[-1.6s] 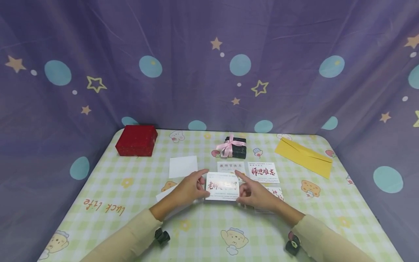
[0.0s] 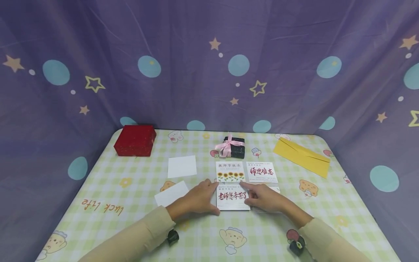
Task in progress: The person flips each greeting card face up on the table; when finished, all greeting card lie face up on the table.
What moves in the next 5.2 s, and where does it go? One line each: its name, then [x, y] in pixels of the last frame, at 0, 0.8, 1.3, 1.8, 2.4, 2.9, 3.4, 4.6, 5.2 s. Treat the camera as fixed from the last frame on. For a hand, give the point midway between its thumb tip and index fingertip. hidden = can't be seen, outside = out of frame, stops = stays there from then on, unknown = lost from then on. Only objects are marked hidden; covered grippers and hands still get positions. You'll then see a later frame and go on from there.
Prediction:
left hand: [215, 198] [216, 201] [216, 200] [207, 188] [178, 167] [165, 167] stops
right hand: [236, 193] [235, 193] [235, 191] [229, 174] [205, 168] [192, 158] [188, 163] stops

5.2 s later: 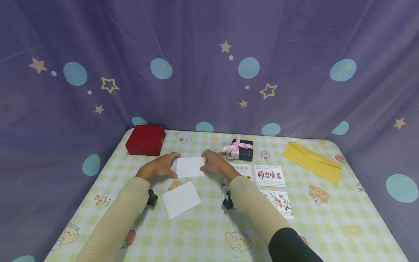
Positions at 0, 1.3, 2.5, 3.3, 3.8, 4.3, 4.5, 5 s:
white greeting card with red calligraphy 桃李满天下: [191, 167] [191, 167] [191, 151] [193, 154] [197, 155] [202, 162] [203, 164] [204, 170]
left hand: [174, 166] [176, 164] [173, 151] [177, 157] [179, 156] [184, 162] [185, 164] [186, 169]
right hand: [196, 163] [197, 161] [197, 151] [201, 151] [205, 152] [210, 157] [210, 158] [211, 164]

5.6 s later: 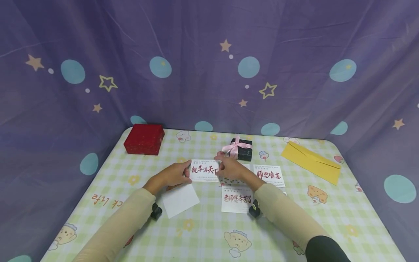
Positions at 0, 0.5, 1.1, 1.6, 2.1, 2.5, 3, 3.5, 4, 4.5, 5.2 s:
left hand: [186, 170] [188, 172] [190, 173] [190, 172] [190, 172] [191, 171] [181, 173] [167, 187] [162, 199] stops
right hand: [210, 165] [210, 168] [209, 167] [210, 168] [210, 167] [210, 166] [206, 165] [189, 179] [183, 187] stops

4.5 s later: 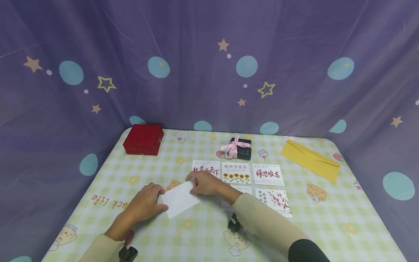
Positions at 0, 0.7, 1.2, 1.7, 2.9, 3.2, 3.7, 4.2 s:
white greeting card with pink carnations: [180, 199] [180, 199] [179, 197] [177, 187] [195, 186] [197, 189] [201, 192] [203, 197]
left hand: [161, 201] [161, 201] [159, 197] [161, 190] [178, 185] [181, 188] [185, 192] [188, 197]
right hand: [183, 187] [183, 186] [182, 183] [184, 177] [202, 180] [204, 184] [209, 187] [210, 190]

